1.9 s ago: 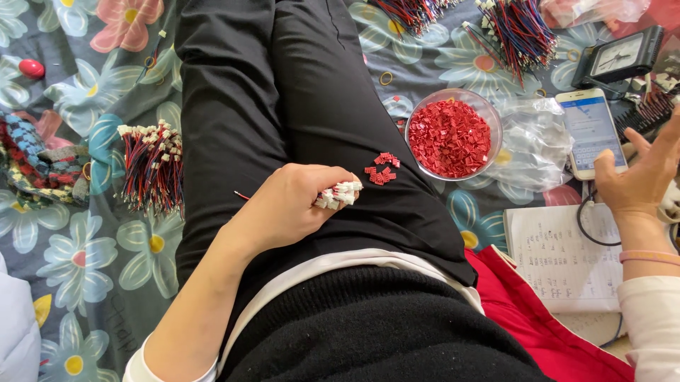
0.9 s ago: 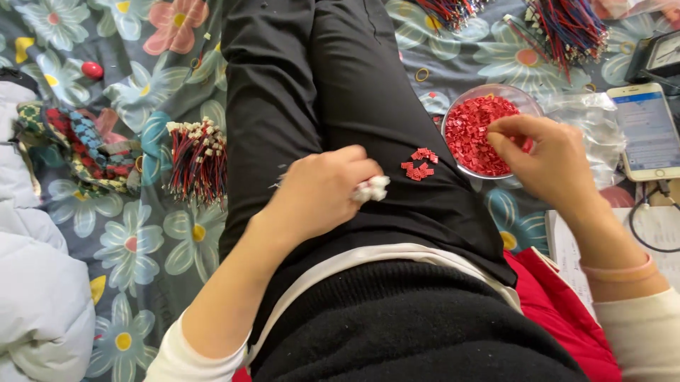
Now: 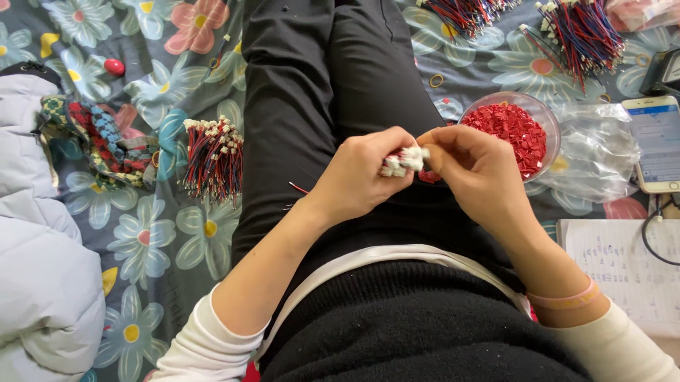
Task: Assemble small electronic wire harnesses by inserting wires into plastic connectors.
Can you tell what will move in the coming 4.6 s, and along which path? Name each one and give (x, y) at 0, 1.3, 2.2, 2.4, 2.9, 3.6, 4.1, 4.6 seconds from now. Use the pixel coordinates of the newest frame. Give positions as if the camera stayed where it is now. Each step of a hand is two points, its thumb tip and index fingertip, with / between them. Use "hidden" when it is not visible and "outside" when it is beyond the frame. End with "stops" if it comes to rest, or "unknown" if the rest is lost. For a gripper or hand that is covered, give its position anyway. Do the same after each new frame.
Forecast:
small bunch of wires with white connectors: (402, 162) (303, 181) (311, 195) (316, 206) (316, 208) (293, 200) (183, 127) hidden
medium bundle of red and blue wires with white connectors: (214, 156) (214, 156) (214, 156) (214, 156) (214, 156) (214, 156) (214, 156) (207, 143)
left hand: (416, 175)/(411, 154) (336, 181)/(328, 169) (341, 194)/(334, 177) (341, 201)/(337, 184) (338, 204)/(331, 203) (286, 208)/(304, 172) (207, 128)/(181, 128) (215, 141)/(157, 117)
right hand: (423, 149)/(420, 141) (357, 205)/(356, 195) (358, 186)/(348, 187) (358, 191)/(346, 195) (356, 191)/(348, 196) (340, 186)/(331, 196) (335, 187)/(322, 197) (345, 175)/(332, 182)

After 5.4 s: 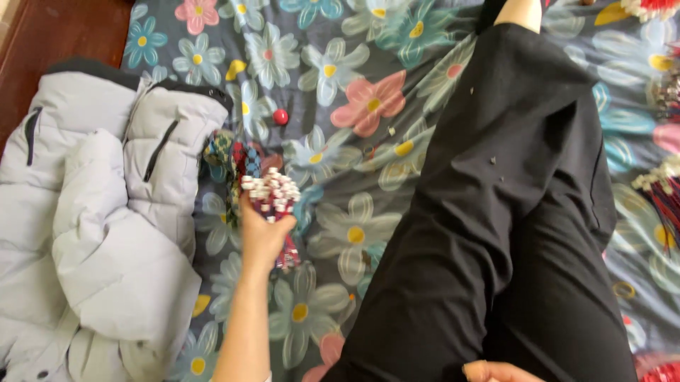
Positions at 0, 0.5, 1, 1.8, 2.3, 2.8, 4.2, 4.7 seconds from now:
medium bundle of red and blue wires with white connectors: (272, 204) (336, 70) (338, 76) (326, 86) stops
large bundle of red and blue wires with white connectors: (664, 196) (664, 196) (664, 196) outside (479, 377) outside outside outside
left hand: (292, 217)/(260, 185) (327, 90)/(325, 44) (344, 97)/(331, 48) (567, 235)/(574, 169) outside outside outside outside

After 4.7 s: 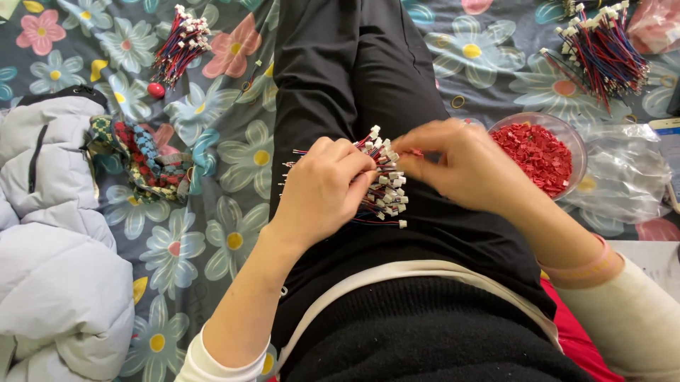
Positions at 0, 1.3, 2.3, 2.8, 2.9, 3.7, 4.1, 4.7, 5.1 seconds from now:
large bundle of red and blue wires with white connectors: (372, 183) (343, 176) stops
a few wire harnesses with white plugs: hidden hidden (404, 218) (408, 208) (407, 211) (387, 140) (404, 160) (430, 192) (422, 219)
left hand: (369, 174)/(368, 174) (440, 201)/(441, 186) (401, 214)/(412, 209) (405, 219)/(405, 226) (405, 219)/(406, 225) (392, 152)/(391, 146) (440, 147)/(433, 142) (430, 193)/(437, 181) (414, 207)/(420, 199)
right hand: (403, 164)/(393, 148) (444, 199)/(429, 190) (413, 218)/(401, 210) (416, 212)/(400, 212) (417, 213)/(400, 215) (402, 208)/(402, 193) (433, 202)/(426, 193) (441, 191)/(424, 183) (430, 200)/(420, 195)

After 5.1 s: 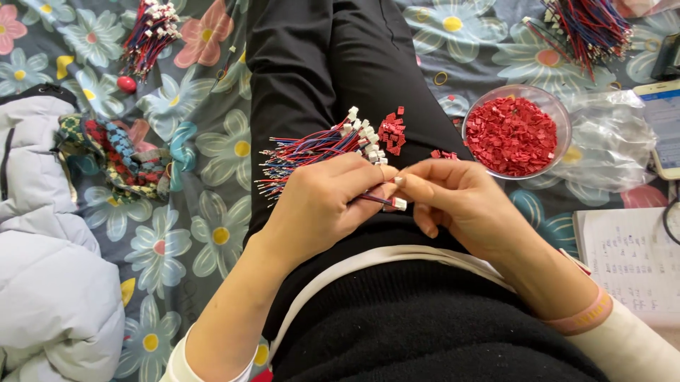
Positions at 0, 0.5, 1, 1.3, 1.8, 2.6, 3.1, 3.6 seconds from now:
a few wire harnesses with white plugs: (396, 203) (393, 204) (360, 102) (415, 77) (428, 129) (385, 185) (384, 201) (397, 211)
left hand: (387, 191)/(394, 181) (387, 189)/(391, 190) (355, 123)/(364, 107) (401, 105)/(397, 98) (414, 130)/(413, 134) (399, 181)/(410, 170) stops
right hand: (406, 182)/(396, 178) (399, 179)/(386, 180) (386, 209)/(388, 202) (385, 209)/(387, 208) (415, 165)/(402, 165) (414, 174)/(397, 189) (413, 176)/(397, 185) (414, 180)/(395, 180)

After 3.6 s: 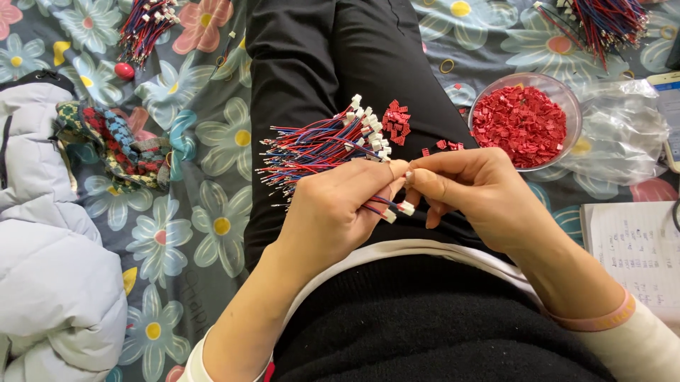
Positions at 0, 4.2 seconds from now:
right hand: (414, 178)/(394, 177) (383, 179)/(383, 159)

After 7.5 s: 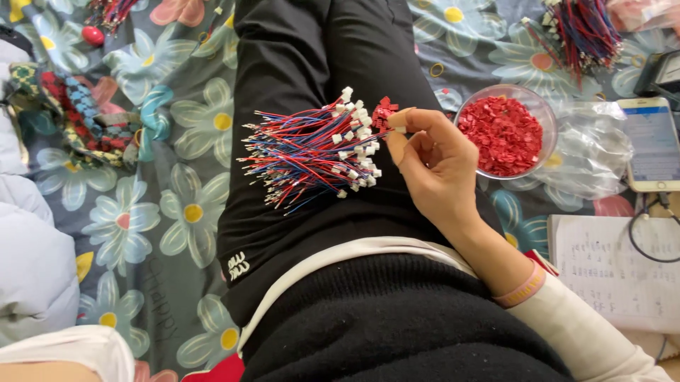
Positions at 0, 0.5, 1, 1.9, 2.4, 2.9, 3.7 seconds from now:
a few wire harnesses with white plugs: hidden hidden hidden (417, 92) (410, 102) (395, 146) (368, 168)
right hand: (393, 139)/(393, 120) (393, 137)/(393, 120) (397, 163)/(392, 154) (390, 194)/(386, 187) (419, 151)/(409, 150) (412, 148)/(403, 143) (401, 155)/(391, 164)

